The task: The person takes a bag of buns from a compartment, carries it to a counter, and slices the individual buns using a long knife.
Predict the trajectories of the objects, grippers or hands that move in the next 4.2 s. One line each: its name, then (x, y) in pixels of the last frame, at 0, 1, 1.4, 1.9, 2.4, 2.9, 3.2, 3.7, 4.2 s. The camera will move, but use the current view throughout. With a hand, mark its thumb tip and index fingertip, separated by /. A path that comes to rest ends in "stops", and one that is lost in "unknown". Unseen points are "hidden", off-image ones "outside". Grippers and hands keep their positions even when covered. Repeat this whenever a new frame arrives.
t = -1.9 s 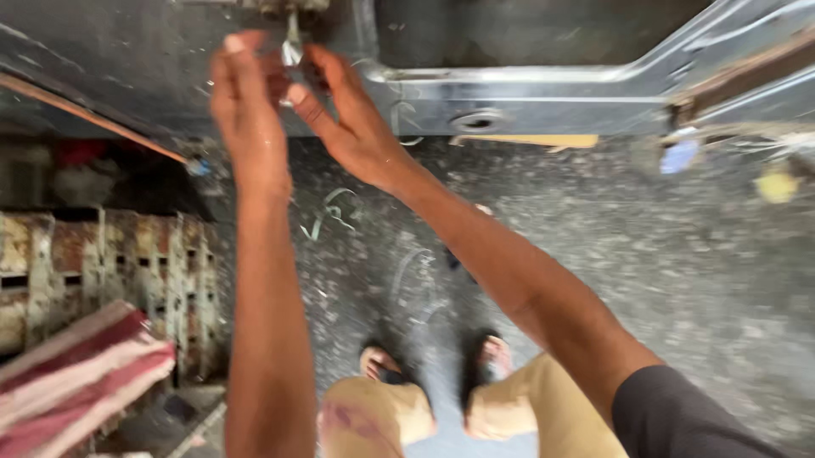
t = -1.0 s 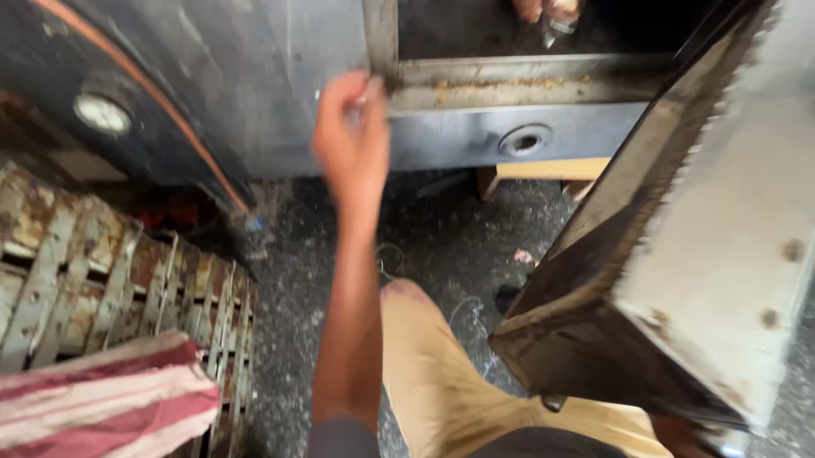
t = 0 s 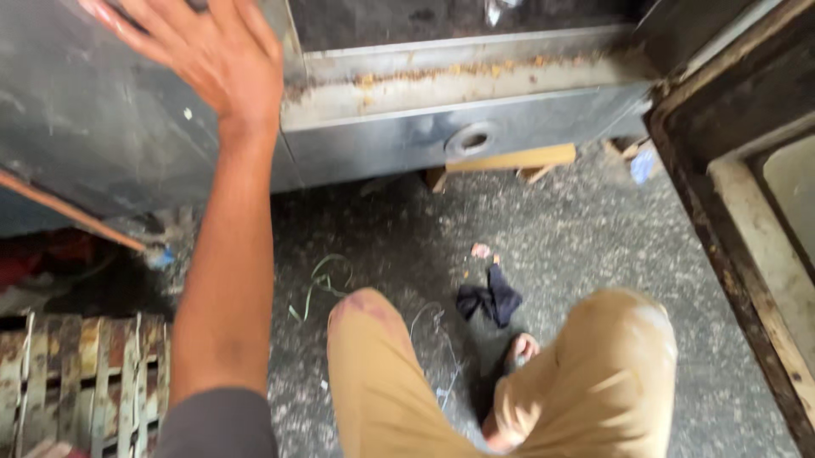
clear plastic bag of buns: hidden outside outside outside outside outside outside (495, 29) (482, 141)
right hand: (685, 291)/(712, 290) outside outside (497, 10)/outside outside outside outside (595, 81)/(615, 67) (618, 106)/(624, 102)

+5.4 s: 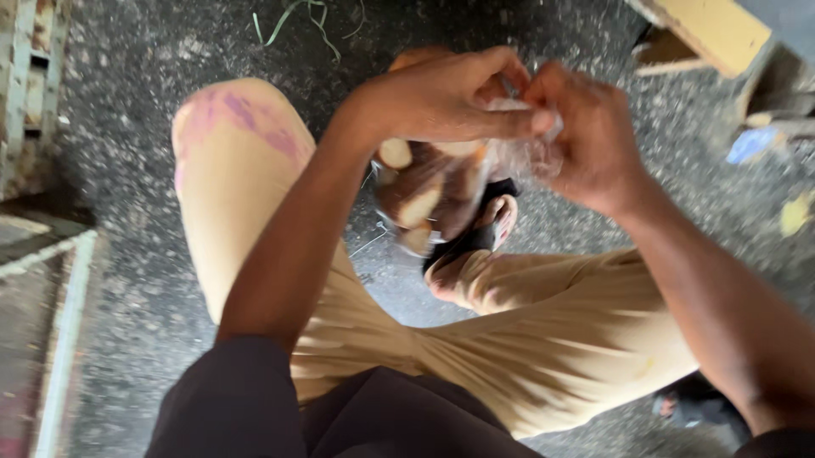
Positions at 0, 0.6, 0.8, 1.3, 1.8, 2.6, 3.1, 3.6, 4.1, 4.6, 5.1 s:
clear plastic bag of buns: (436, 159) (352, 139) (319, 145) (259, 112) (249, 122) (252, 92) (254, 91) (287, 90) (306, 76) stops
left hand: (529, 136)/(509, 95) (388, 113)/(398, 76) (342, 96)/(340, 41) (238, 25)/(219, 21) (254, 52)/(242, 47) (227, 79)/(203, 77) (238, 68)/(236, 81) (259, 73)/(208, 16) (330, 74)/(298, 59) (331, 38)/(324, 23) (318, 77)/(310, 70)
right hand: (515, 118)/(526, 120) (410, 90)/(448, 103) (378, 75)/(407, 85) outside (322, 77)/(307, 47) (284, 102)/(260, 58) (275, 91)/(255, 50) (308, 87)/(297, 66) (362, 89)/(347, 47) (387, 90)/(383, 51) (353, 101)/(348, 76)

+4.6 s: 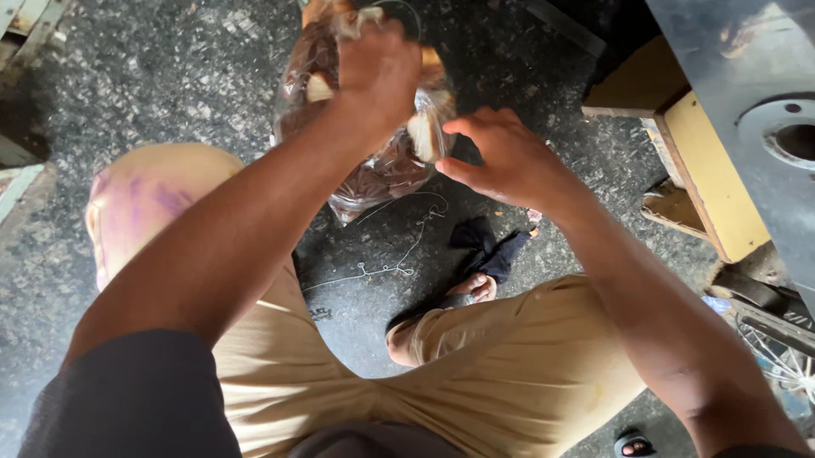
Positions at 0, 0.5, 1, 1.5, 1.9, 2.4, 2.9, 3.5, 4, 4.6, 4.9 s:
clear plastic bag of buns: (367, 114) (366, 116) (366, 154) (298, 259) (257, 282) (260, 288) (278, 283) (294, 291) (298, 279) stops
left hand: (400, 89)/(399, 71) (370, 115)/(364, 104) (378, 138)/(363, 116) (279, 256)/(250, 213) (234, 291)/(191, 265) (224, 300)/(181, 278) (235, 262)/(195, 279) (251, 251)/(240, 264) (262, 248)/(251, 255) (266, 247)/(252, 260) (263, 258)/(221, 237)
right hand: (441, 171)/(450, 129) (402, 166)/(407, 139) (400, 155)/(394, 136) (294, 248)/(275, 239) (257, 289)/(239, 275) (232, 304)/(228, 290) (252, 270)/(257, 262) (270, 281)/(268, 271) (273, 256)/(263, 247) (292, 256)/(284, 246) (286, 258)/(285, 249)

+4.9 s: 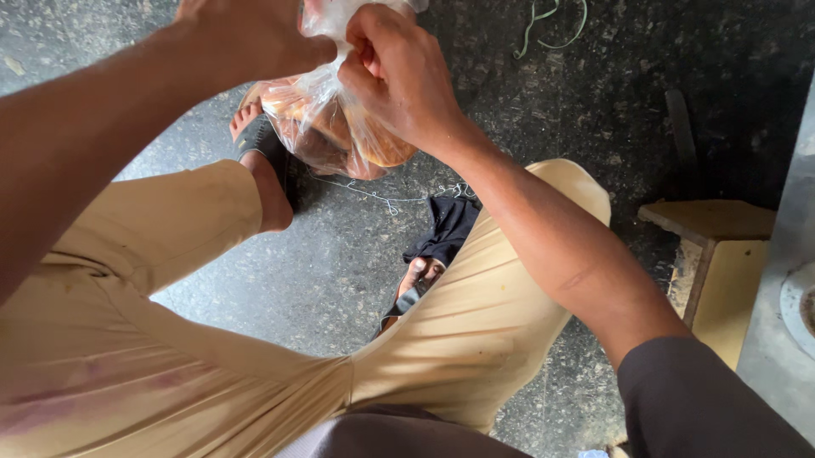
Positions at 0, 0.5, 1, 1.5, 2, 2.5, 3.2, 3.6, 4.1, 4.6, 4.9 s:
clear plastic bag of buns: (337, 104) (352, 95) (370, 94) (364, 93) (377, 100) (376, 102) (372, 96) (364, 100) (350, 83) (360, 91) (361, 94)
left hand: (323, 58)/(304, 13) (359, 61)/(345, 78) (343, 22)/(345, 44) outside/(322, 31) (343, 132)/(352, 91) (334, 120)/(355, 84) (395, 105)/(383, 100) (413, 137)/(391, 124) (298, 118)/(300, 88) (323, 138)/(322, 103) (349, 93)/(358, 84)
right hand: (350, 60)/(359, 47) (367, 38)/(373, 29) outside/(415, 13) (346, 67)/(366, 86) (399, 120)/(423, 88) (419, 85)/(406, 56) (411, 91)/(409, 68) (381, 63)/(386, 46) (349, 76)/(347, 96) (355, 108)/(355, 116) (371, 101)/(369, 104)

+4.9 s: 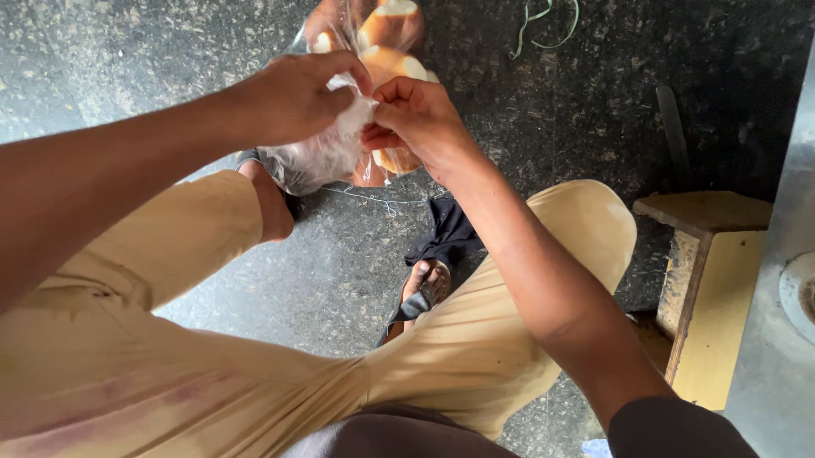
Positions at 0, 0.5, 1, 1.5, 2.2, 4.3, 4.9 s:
clear plastic bag of buns: (363, 99) (355, 103) (348, 103) (353, 101) (348, 114) (342, 114) (333, 105)
left hand: (351, 99)/(359, 90) (359, 122)/(359, 95) (345, 118)/(344, 90) (332, 147)/(331, 113) (339, 125)/(355, 74) (328, 79)/(322, 63) (327, 71)/(307, 76)
right hand: (372, 106)/(370, 109) (373, 107)/(371, 108) (364, 109)/(363, 101) (343, 140)/(351, 126) (367, 104)/(374, 85) (355, 76)/(351, 62) (360, 94)/(354, 86)

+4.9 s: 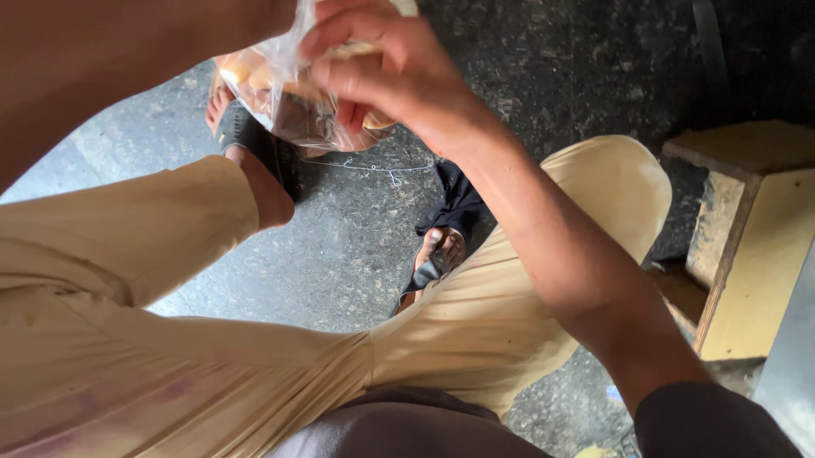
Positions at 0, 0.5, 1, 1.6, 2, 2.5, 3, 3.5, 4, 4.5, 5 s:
clear plastic bag of buns: (306, 76) (332, 66) (341, 34) (349, 26) (340, 29) (351, 29) (347, 29) (361, 36) (374, 40) (378, 41) (387, 51)
left hand: (292, 35)/(270, 42) (363, 25)/outside (358, 32)/(342, 8) (348, 40)/outside outside (362, 20)/(352, 26) (351, 40)/(337, 13) (363, 47)/outside (348, 60)/outside (333, 93)/outside (386, 90)/outside
right hand: (333, 62)/(326, 50) (373, 50)/(382, 22) (349, 21)/(377, 13) (360, 7)/outside (339, 44)/outside (372, 8)/outside (374, 24)/outside (399, 31)/(413, 13) outside outside outside

